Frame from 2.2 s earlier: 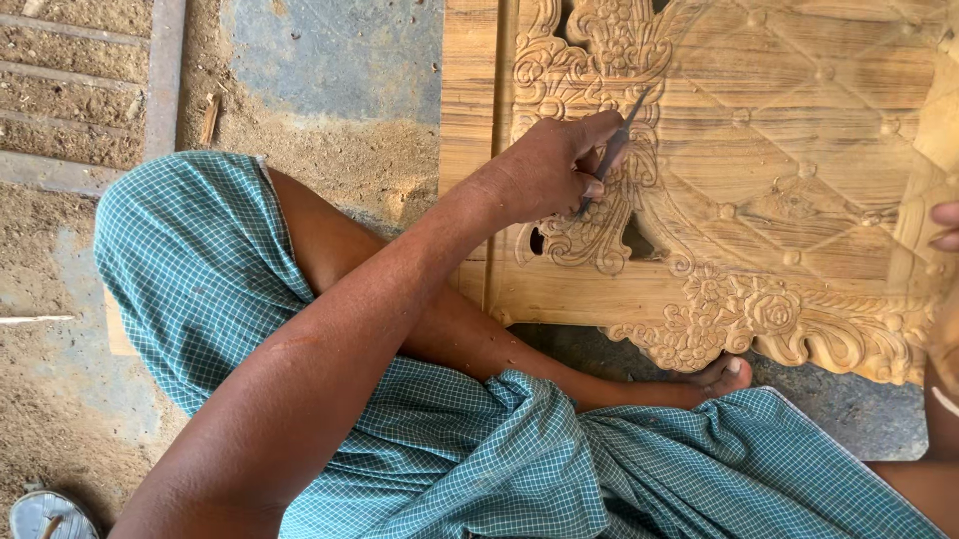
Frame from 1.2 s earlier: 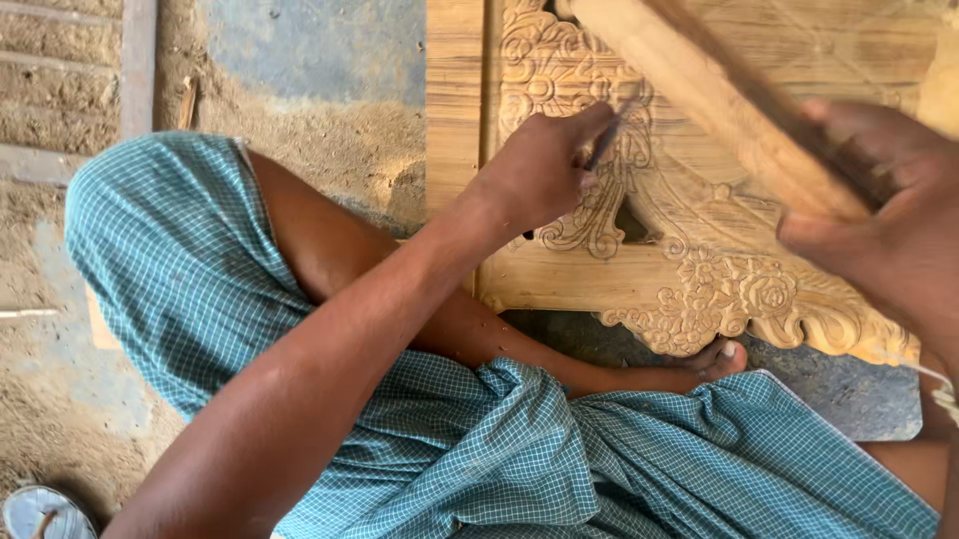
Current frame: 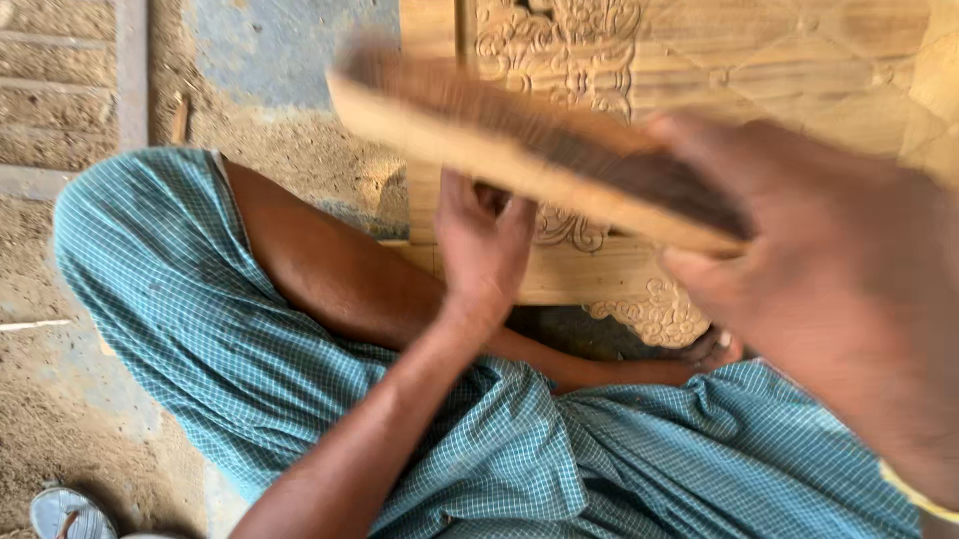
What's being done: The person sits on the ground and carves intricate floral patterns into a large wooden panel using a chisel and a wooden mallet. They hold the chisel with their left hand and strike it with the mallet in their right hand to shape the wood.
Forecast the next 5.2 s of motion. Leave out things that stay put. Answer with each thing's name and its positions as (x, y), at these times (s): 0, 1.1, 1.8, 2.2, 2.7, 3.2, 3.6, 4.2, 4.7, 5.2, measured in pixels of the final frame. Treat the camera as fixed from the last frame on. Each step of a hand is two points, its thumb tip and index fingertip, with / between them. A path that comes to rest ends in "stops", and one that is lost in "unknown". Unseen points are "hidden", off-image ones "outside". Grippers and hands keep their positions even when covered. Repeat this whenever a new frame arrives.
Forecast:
thin metal chisel: hidden (599, 146) (653, 176) (597, 169) (525, 160) (534, 152) (564, 148) (627, 173) (633, 202) (696, 197)
wooden block mallet: (562, 157) (747, 160) (783, 278) (779, 287) (758, 210) (886, 158) (808, 141) (743, 251) (743, 301) (771, 333)
left hand: (530, 188)/(501, 164) (581, 168)/(600, 149) (604, 185)/(630, 184) (564, 189)/(566, 175) (545, 183)/(533, 168) (547, 179)/(540, 161) (562, 179)/(565, 159) (592, 197)/(608, 184) (626, 206)/(627, 214) (634, 205)/(652, 201)
right hand: (666, 240)/(668, 131) (776, 270)/(828, 217) (727, 356)/(762, 317) (730, 359)/(763, 317) (704, 329)/(748, 279) (755, 233)/(782, 177) (763, 245)/(777, 174) (741, 342)/(781, 305) (679, 377)/(747, 351) (686, 396)/(731, 369)

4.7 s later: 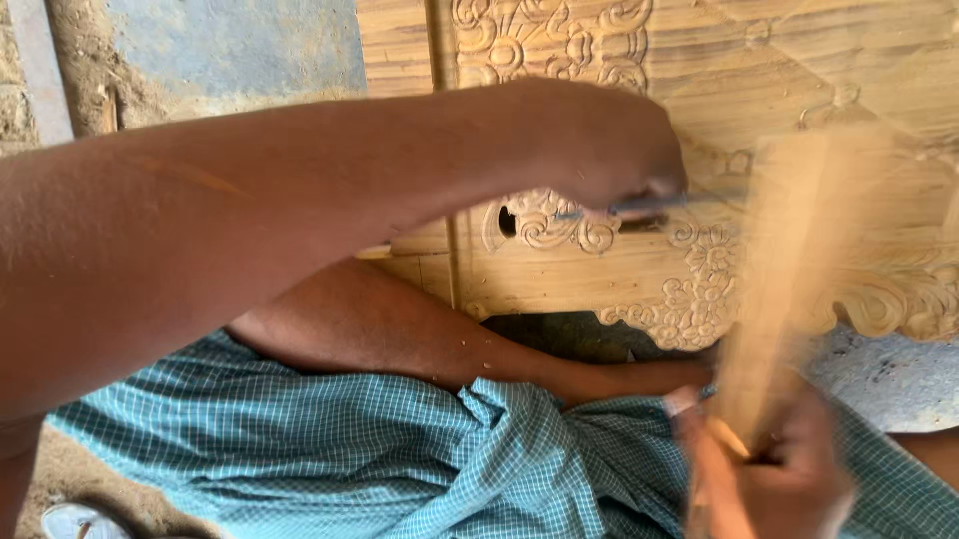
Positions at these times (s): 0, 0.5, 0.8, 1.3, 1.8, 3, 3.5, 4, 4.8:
thin metal chisel: (647, 204) (722, 198) (658, 194) (666, 266) (663, 278) (650, 140) (586, 110) (531, 136) (492, 177)
wooden block mallet: (773, 314) (803, 345) (817, 335) (814, 419) (790, 341) (904, 248) (917, 119) (751, 71) (646, 130)
left hand: (639, 210)/(639, 217) (648, 208)/(669, 200) (613, 202)/(642, 204) (649, 232)/(644, 246) (656, 227)/(654, 239) (603, 167)/(621, 162) (545, 166)/(575, 99) (532, 179)/(533, 145) (522, 189)/(504, 178)
right hand: (701, 399)/(777, 370) (707, 414)/(756, 383) (722, 418)/(769, 375) (717, 416)/(768, 395) (672, 405)/(735, 360) (794, 300)/(828, 259) (786, 175)/(825, 80) (741, 166)/(759, 39) (745, 238)/(784, 123)

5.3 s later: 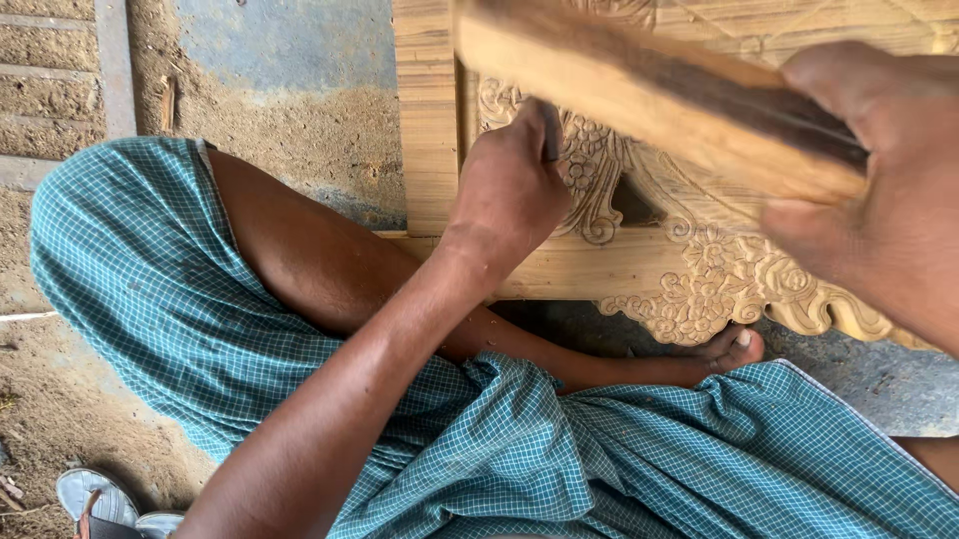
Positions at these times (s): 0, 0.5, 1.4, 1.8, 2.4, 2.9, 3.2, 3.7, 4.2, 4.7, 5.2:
thin metal chisel: (550, 132) (562, 122) (605, 111) (612, 114) (543, 131) (571, 124) (588, 103) (597, 99) (599, 90) (617, 115) (650, 146)
wooden block mallet: (674, 105) (785, 93) (904, 156) (796, 98) (735, 79) (756, 296) (730, 317) (748, 268) (922, 165) (780, 138) (817, 234)
left hand: (543, 159)/(547, 152) (563, 162)/(562, 137) (573, 149)/(594, 130) (564, 161)/(588, 142) (547, 156)/(545, 142) (567, 137)/(564, 137) (575, 102)/(582, 115) (577, 133)/(601, 98) (583, 122)/(589, 101) (570, 135)/(622, 98) (618, 147)/(637, 156)
right hand: (763, 189)/(778, 87) (796, 178)/(818, 130) (807, 238)/(829, 183) (810, 192)/(824, 134) (758, 182)/(799, 110) (735, 336)/(721, 334) (698, 361)/(695, 343) (702, 333)/(706, 309) (847, 226)/(841, 210) (731, 188)/(786, 120) (747, 325)/(783, 304)

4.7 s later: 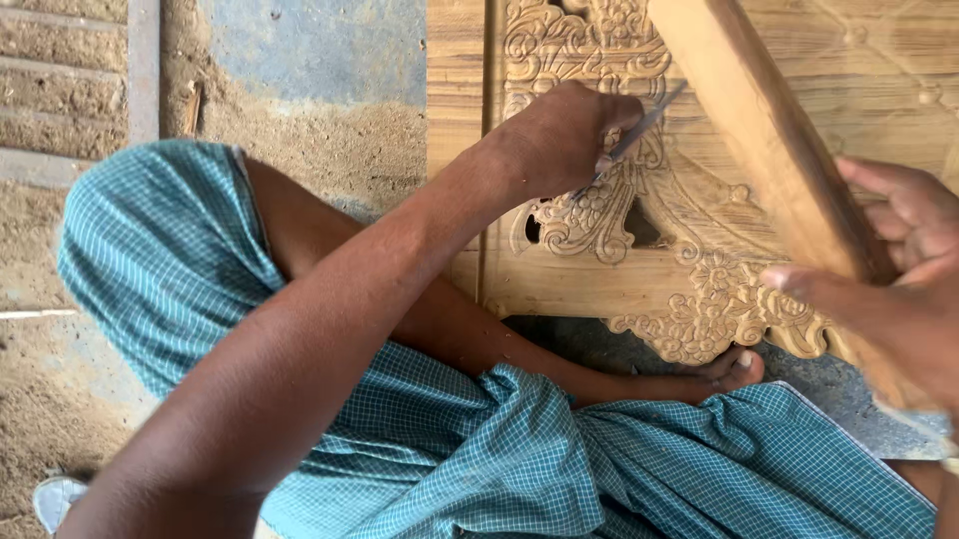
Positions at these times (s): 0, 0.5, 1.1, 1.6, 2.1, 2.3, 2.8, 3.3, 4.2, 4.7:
thin metal chisel: (628, 141) (659, 172) (671, 236) (650, 251) (648, 255) (640, 171) (604, 127) (498, 151) (547, 130) (610, 144)
wooden block mallet: (787, 172) (814, 262) (833, 472) (763, 353) (738, 357) (815, 339) (804, 321) (783, 239) (654, 42) (758, 146)
left hand: (582, 158)/(633, 125) (628, 172)/(646, 181) (637, 204)/(649, 229) (635, 214)/(653, 233) (611, 191)/(643, 186) (585, 175)/(614, 155) (588, 148)/(609, 120) (525, 179)/(511, 158) (550, 170)/(551, 135) (583, 164)/(611, 158)
right hand: (741, 216)/(792, 156) (748, 346)/(781, 327) (708, 515)/(719, 480) (674, 410)/(714, 386) (663, 403)/(725, 377) (691, 399)/(771, 368) (692, 403)/(762, 366) (718, 353)/(743, 301) (724, 129)/(739, 42) (739, 240)/(821, 157)

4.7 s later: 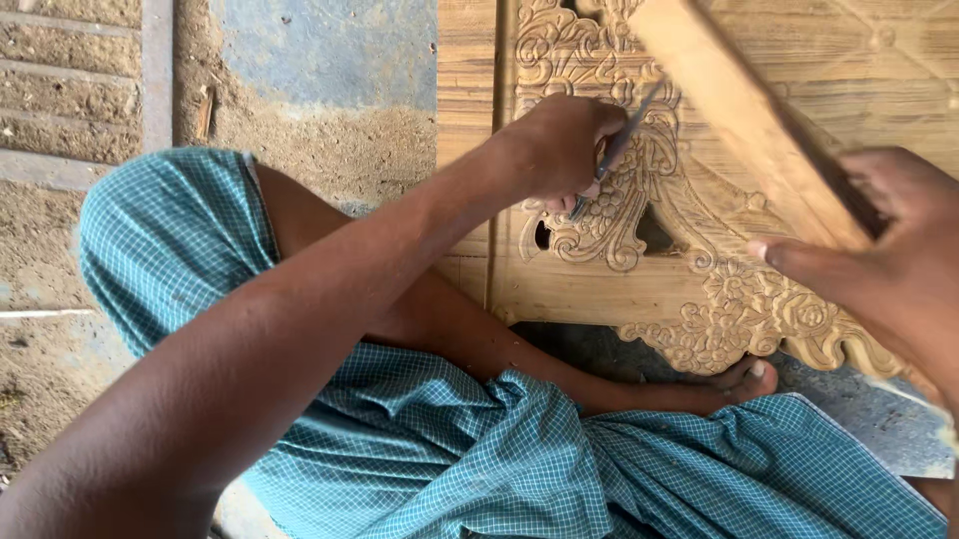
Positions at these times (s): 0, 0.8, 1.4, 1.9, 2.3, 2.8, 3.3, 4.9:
thin metal chisel: (616, 147) (664, 220) (639, 142) (593, 115) (531, 119) (479, 156) hidden (630, 138)
wooden block mallet: (772, 150) (831, 351) (856, 213) (808, 112) (829, 19) (495, 60) (512, 187) (930, 397)
left hand: (587, 168)/(616, 161) (638, 214)/(631, 225) (600, 167)/(623, 172) (557, 166)/(583, 141) (527, 168)/(530, 138) (500, 180)/(491, 159) (521, 196)/(515, 200) (600, 178)/(631, 126)
right hand: (750, 249)/(838, 162) (720, 433)/(747, 415) (736, 424)/(766, 399) (685, 324)/(723, 285) (703, 142)/(748, 41) (600, 158)/(597, 42) (641, 264)/(618, 136) outside/(932, 262)

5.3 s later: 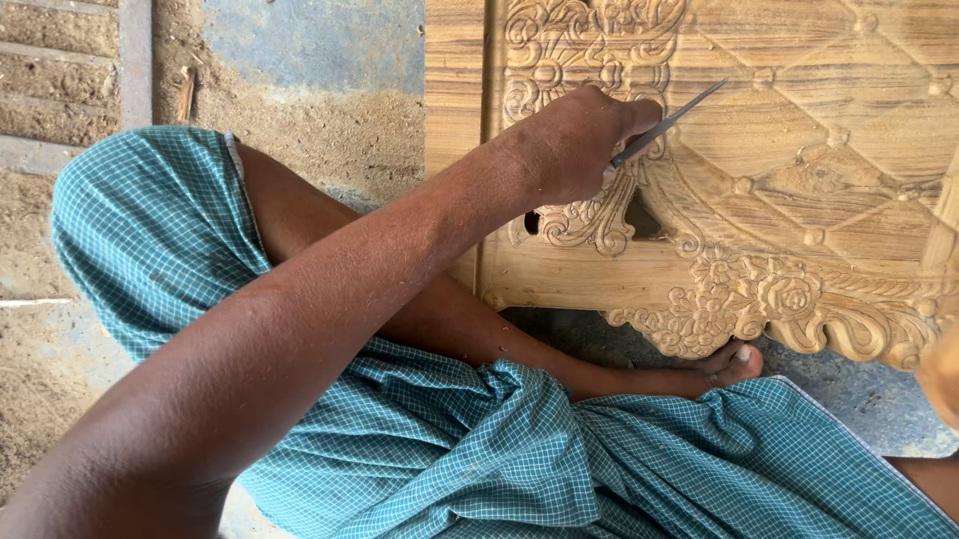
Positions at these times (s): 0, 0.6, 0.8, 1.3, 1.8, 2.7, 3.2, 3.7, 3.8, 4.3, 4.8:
thin metal chisel: (646, 139) (662, 155) (658, 160) (650, 190) (650, 218) (599, 170) (592, 110) (615, 112) (616, 123) (630, 153) (646, 194)
wooden block mallet: (941, 374) (897, 351) (797, 252) (752, 294) (797, 341) (698, 368) (714, 367) (920, 189) (789, 133) (789, 227) (736, 324)
left hand: (598, 164)/(646, 129) (605, 169)/(644, 158) (605, 177)/(649, 157) (614, 188)/(643, 193) (626, 211)/(675, 220) (602, 164)/(609, 147) (566, 150)/(594, 118) (587, 154)/(612, 119) (588, 155)/(625, 100) (606, 166)/(638, 162) (618, 187)/(628, 204)
right hand: (910, 225)/(914, 215) (842, 319)/(867, 297) (796, 329)/(862, 278) (723, 373)/(800, 324) (690, 398)/(752, 360) (663, 397)/(675, 372) (684, 410)/(699, 369) (803, 318)/(822, 268) (808, 285)/(827, 231) (773, 309)/(817, 254) (668, 391)/(719, 346)

